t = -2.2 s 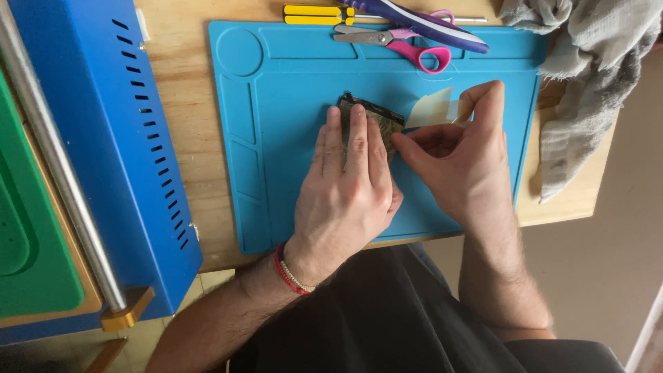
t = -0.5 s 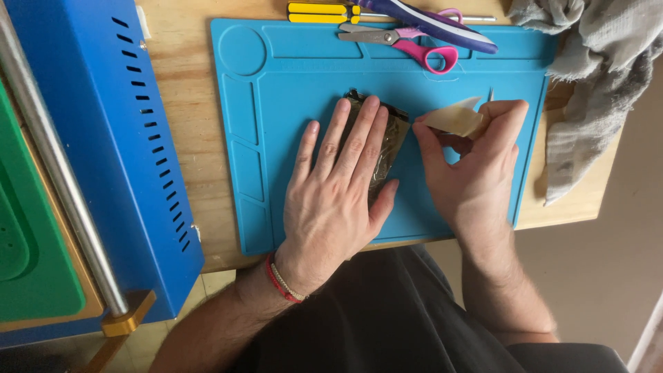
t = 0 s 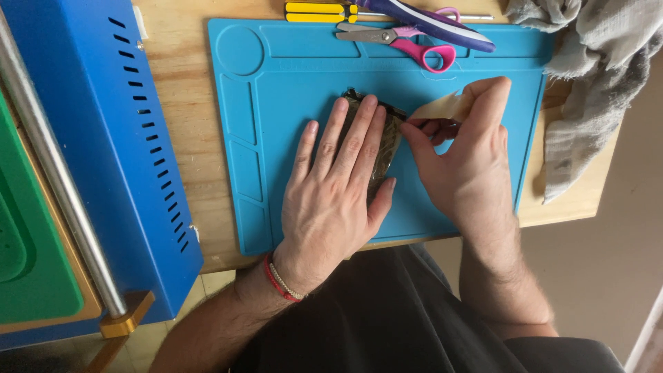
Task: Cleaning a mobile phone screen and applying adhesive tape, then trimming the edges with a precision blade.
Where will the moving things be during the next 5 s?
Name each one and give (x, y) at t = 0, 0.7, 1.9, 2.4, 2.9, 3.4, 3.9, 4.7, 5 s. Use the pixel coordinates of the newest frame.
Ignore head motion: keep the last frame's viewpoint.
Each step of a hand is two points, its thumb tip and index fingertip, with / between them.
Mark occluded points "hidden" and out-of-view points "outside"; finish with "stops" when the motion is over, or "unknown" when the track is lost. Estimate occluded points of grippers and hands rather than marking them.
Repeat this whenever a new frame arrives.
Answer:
tape-covered phone screen: (369, 160) (369, 160) (394, 138) (411, 193) (414, 181) (411, 213) (419, 217) (416, 208) (398, 199)
strip of tan adhesive tape: (439, 109) (431, 114) (498, 113) (510, 122) (514, 136) (481, 197) (483, 207) (507, 162) (474, 157)
left hand: (392, 177)/(383, 108) (392, 177)/(395, 114) (423, 144)/(360, 57) (433, 159)/(395, 185) (446, 149)/(431, 155) (435, 167)/(428, 171) (441, 169)/(435, 175) (428, 158)/(417, 169) (416, 160)/(414, 163)
right hand: (405, 128)/(457, 111) (417, 128)/(450, 117) (449, 130)/(519, 112) (462, 151)/(529, 122) (457, 162)/(535, 137) (448, 201)/(445, 172) (439, 206)/(453, 190) (456, 185)/(521, 155) (421, 192)/(493, 153)

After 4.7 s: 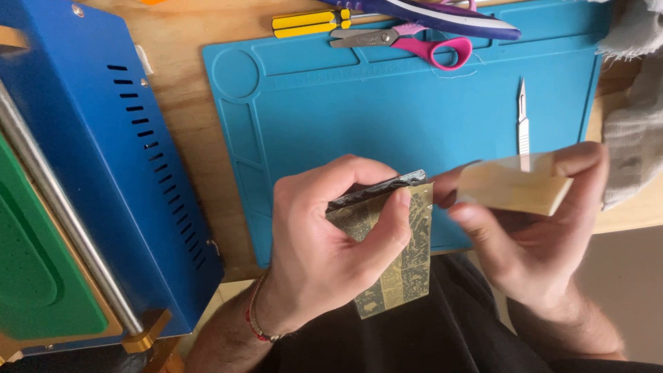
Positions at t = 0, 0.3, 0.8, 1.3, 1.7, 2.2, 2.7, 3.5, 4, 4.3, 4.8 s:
tape-covered phone screen: (392, 249) (376, 236) (371, 219) (372, 192) (376, 192) (343, 206) (362, 182) (352, 167) stops
strip of tan adhesive tape: (513, 186) (481, 174) (475, 154) (487, 143) (481, 149) (543, 125) (564, 133) (524, 163) (486, 202) (456, 207) (405, 225)
left hand: (407, 191)/(395, 203) (399, 190)/(395, 195) (401, 174)/(379, 136) (394, 191)/(394, 173) (393, 200)/(386, 200) (370, 198)/(362, 187) (383, 165)/(347, 148) (390, 169)/(348, 124) (416, 209)/(418, 219) (404, 204)/(413, 193) (403, 213)/(406, 218)
right hand: (452, 213)/(533, 177) (421, 214)/(505, 169) (415, 188)/(499, 152) (422, 178)/(513, 145) (420, 185)/(504, 147) (475, 167)/(589, 117) (497, 165)/(595, 139) (479, 192)/(554, 167) (451, 223)/(513, 201) (438, 248)/(476, 229) (446, 254)/(433, 207)

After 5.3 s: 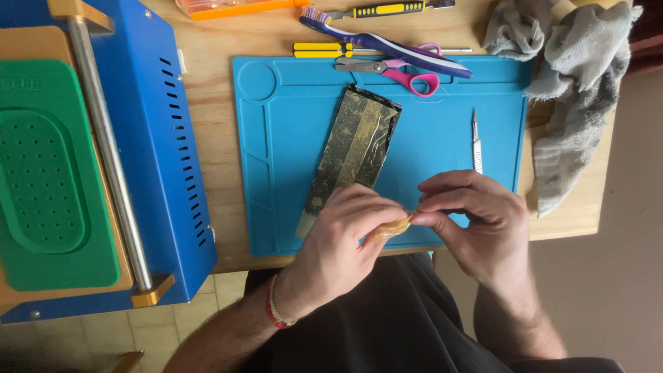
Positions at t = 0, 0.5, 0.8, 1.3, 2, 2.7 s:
strip of tan adhesive tape: (395, 225) (406, 228) (420, 249) (416, 254) (404, 252) hidden
left hand: (399, 221)/(404, 217) (396, 241)/(399, 232) (405, 260)/(367, 233) (413, 263)/(399, 272) (421, 285)/(405, 229) (426, 331)/(425, 257)
right hand: (410, 218)/(418, 209) (405, 237)/(463, 172) (401, 287)/(402, 266) (419, 261)/(429, 226) (414, 230)/(410, 230) (432, 323)/(422, 325)

